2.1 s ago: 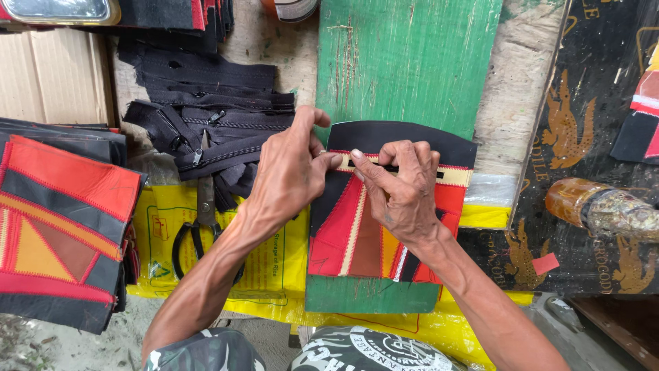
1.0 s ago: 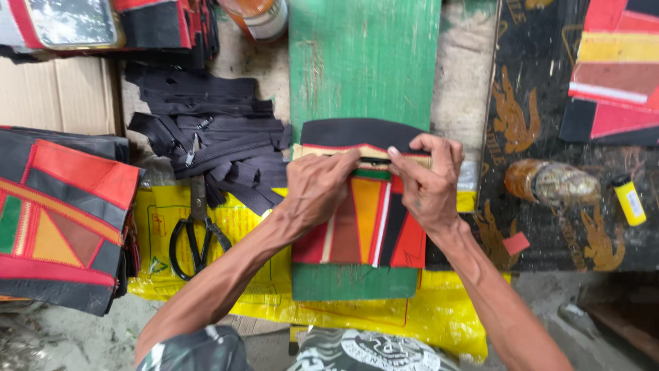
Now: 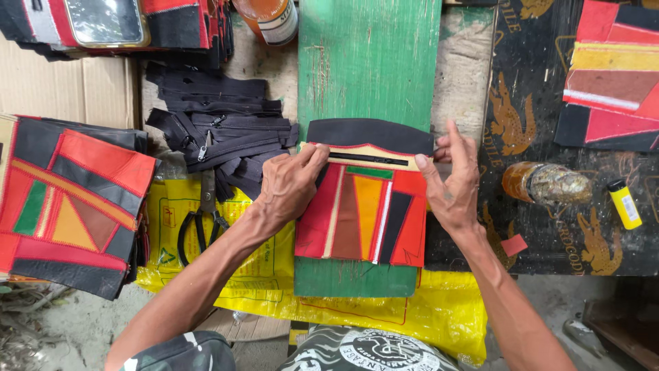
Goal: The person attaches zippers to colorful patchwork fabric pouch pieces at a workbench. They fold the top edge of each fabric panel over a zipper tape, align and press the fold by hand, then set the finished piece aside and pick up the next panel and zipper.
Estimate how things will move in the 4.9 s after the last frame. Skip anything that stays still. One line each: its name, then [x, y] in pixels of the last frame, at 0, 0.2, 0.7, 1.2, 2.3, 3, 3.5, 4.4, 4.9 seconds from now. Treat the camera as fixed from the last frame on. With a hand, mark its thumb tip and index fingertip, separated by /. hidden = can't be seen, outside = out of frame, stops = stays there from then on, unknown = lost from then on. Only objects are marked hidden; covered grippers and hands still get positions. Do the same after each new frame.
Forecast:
patchwork pouch panel with zipper: [364, 194] [364, 195] [365, 201] [388, 112] [377, 110] stops
left hand: [313, 163]/[326, 146] [325, 157]/[319, 115] [328, 163]/[318, 132] [286, 184]/[289, 168] [351, 214]/[325, 173] [394, 211]/[382, 171] [368, 204]/[343, 165] [396, 218]/[387, 179] [357, 212]/[339, 173]
right hand: [416, 158]/[444, 121] [424, 156]/[438, 140] [414, 176]/[425, 140] [443, 182]/[439, 175] [420, 196]/[419, 176] [409, 182]/[401, 151] [419, 182]/[418, 149] [418, 195]/[416, 165] [423, 187]/[430, 156]

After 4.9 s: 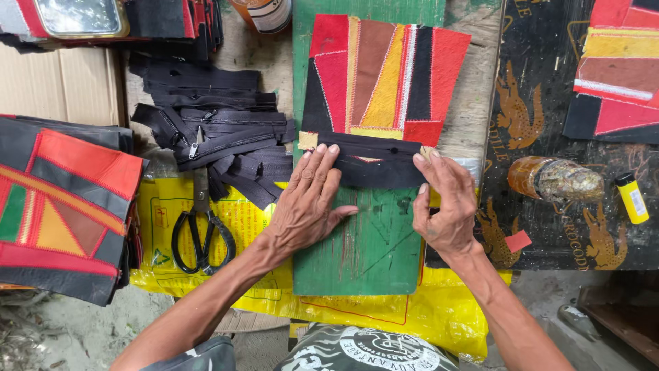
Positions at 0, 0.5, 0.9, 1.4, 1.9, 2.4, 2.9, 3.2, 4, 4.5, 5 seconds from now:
patchwork pouch panel with zipper: [379, 103] [379, 105] [376, 106] [377, 108] [377, 119] outside outside outside [28, 236] [49, 230] [49, 230]
black zipper strip: hidden hidden hidden hidden hidden hidden hidden outside outside [597, 149] [396, 213]
left hand: [357, 209]/[337, 169] [353, 210]/[335, 163] [357, 210]/[345, 157] [355, 212]/[346, 166] [353, 201]/[355, 156] outside [165, 176]/[107, 138] [129, 151]/[71, 122] [329, 181]/[330, 164] [451, 202]/[463, 170] [418, 208]/[416, 210]
right hand: [425, 183]/[433, 152] [416, 154]/[432, 130] [416, 153]/[423, 135] [425, 154]/[436, 133] [423, 171]/[450, 121] [460, 211]/[469, 174] [442, 226]/[444, 199] [467, 254]/[470, 240] outside [567, 207]/[617, 200] [448, 181]/[449, 143]

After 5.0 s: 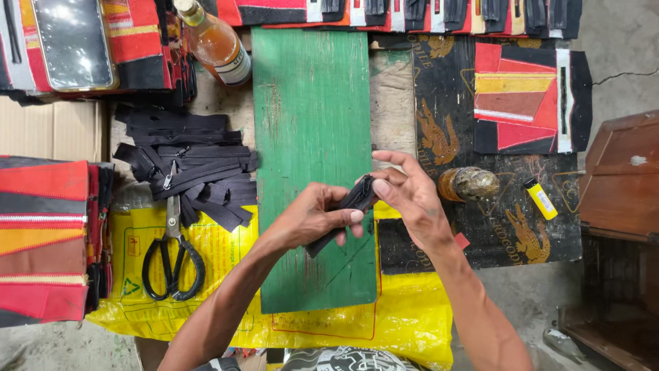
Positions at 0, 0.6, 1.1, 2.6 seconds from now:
black zipper strip: [341, 215] [352, 188] [354, 189] [310, 178]
left hand: [362, 213]/[363, 217] [362, 194]/[359, 176] [350, 197]/[358, 185] [329, 176]/[327, 169]
right hand: [381, 186]/[380, 159] [375, 184]/[379, 156] [385, 181]/[382, 155] [351, 174]/[349, 157]

